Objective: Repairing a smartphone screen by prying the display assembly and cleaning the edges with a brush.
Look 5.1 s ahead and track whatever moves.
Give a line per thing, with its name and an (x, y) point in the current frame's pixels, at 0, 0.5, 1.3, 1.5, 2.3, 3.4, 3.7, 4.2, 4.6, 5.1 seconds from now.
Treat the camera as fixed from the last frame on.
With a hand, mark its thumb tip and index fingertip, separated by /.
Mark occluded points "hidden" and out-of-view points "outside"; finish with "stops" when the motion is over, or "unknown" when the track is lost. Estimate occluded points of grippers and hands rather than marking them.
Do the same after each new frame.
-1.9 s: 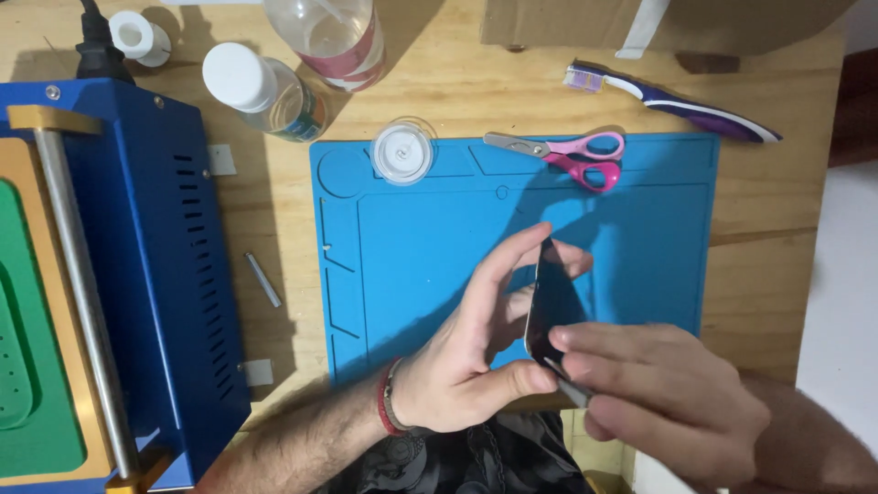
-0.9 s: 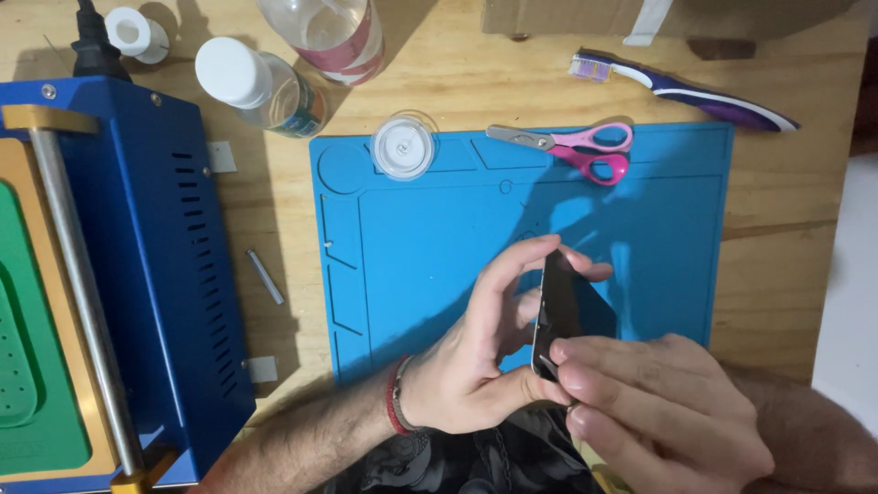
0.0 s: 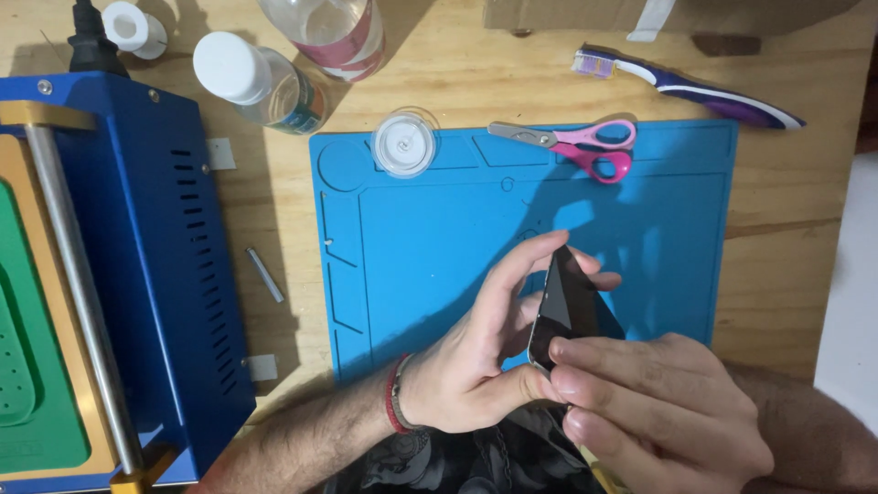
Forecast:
black smartphone screen: (565, 314) (565, 311) (525, 398) (524, 400) (525, 399) (522, 398) (500, 404) (485, 399) (479, 395) (472, 393)
long flat metal pry tool: hidden hidden (697, 409) hidden hidden (739, 190) (728, 220) (747, 224) (729, 229) (721, 228)
left hand: (553, 384)/(559, 239) (559, 379)/(563, 240) (527, 337)/(616, 274) (531, 344)/(615, 265) (532, 347)/(611, 282) (553, 344)/(643, 332) (561, 349)/(630, 402) (553, 346)/(615, 404) (553, 343)/(611, 400) (551, 343)/(605, 403)
right hand: (581, 419)/(577, 419) (572, 407)/(573, 411) (617, 380)/(618, 344) (602, 392)/(608, 358) (609, 396)/(597, 363) (627, 279)/(671, 243) (610, 324)/(605, 314) (618, 312)/(613, 318) (611, 322)/(608, 323) (602, 317)/(601, 320)

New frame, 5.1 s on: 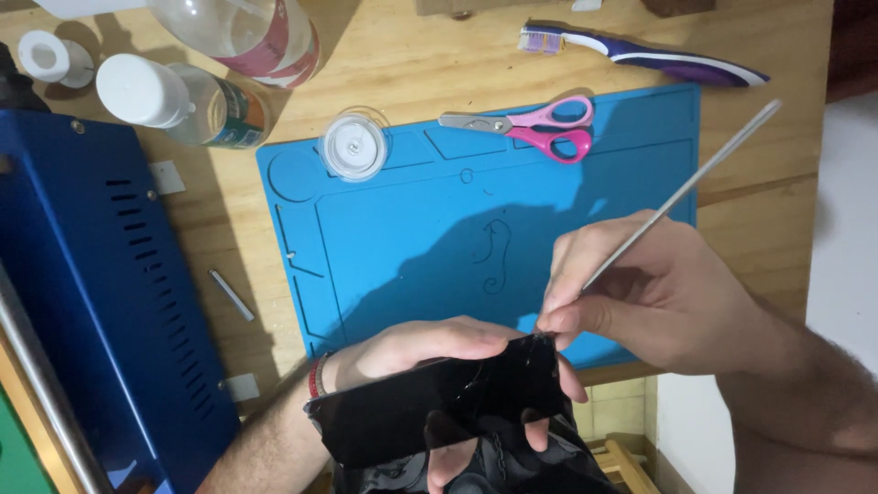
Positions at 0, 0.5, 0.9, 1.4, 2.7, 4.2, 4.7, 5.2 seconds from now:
black smartphone screen: (438, 402) (438, 403) (437, 403) (437, 405) (438, 406) (487, 378) (471, 370) (477, 426)
long flat metal pry tool: (661, 213) (652, 219) (652, 215) (652, 215) (642, 235) (539, 157) (529, 145) (529, 145)
purple and white toothbrush: (643, 55) (643, 55) (643, 55) (643, 55) (643, 55) (643, 55) (660, 49) (571, 200)
left hand: (510, 345)/(575, 397) (510, 346)/(576, 396) (511, 344)/(578, 397) (513, 346)/(576, 400) (515, 342)/(574, 402) (480, 309)/(577, 302) (501, 353)/(543, 252) (510, 413)/(583, 334)
right hand: (552, 316)/(551, 319) (556, 319)/(555, 326) (552, 322)/(553, 328) (557, 321)/(557, 329) (551, 324)/(551, 338) (559, 161)/(570, 155) (661, 67)/(626, 42) (574, 207)/(545, 223)

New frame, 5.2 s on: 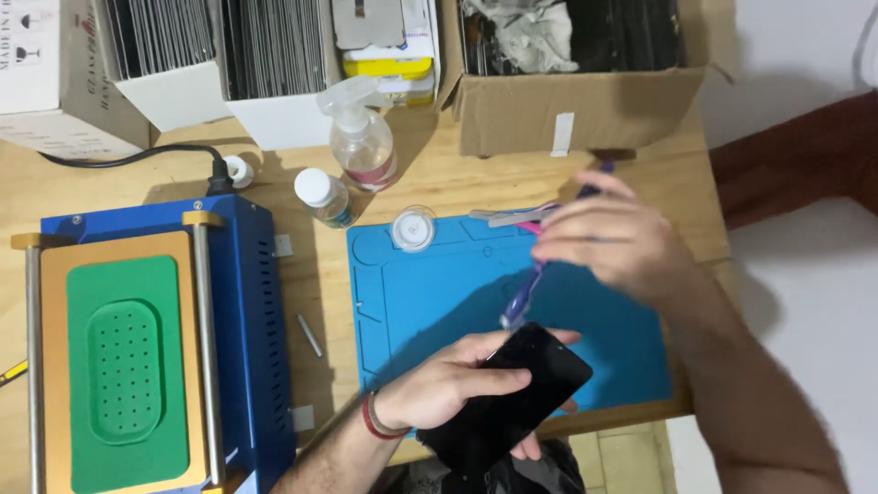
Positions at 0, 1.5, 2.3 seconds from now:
black smartphone screen: (503, 401) (438, 338) (492, 395)
purple and white toothbrush: (556, 247) (538, 267) (574, 225)
left hand: (528, 376)/(572, 337) (395, 272)/(475, 254) (487, 398)/(561, 331)
right hand: (557, 247)/(541, 259) (526, 271)/(518, 254) (562, 250)/(541, 254)

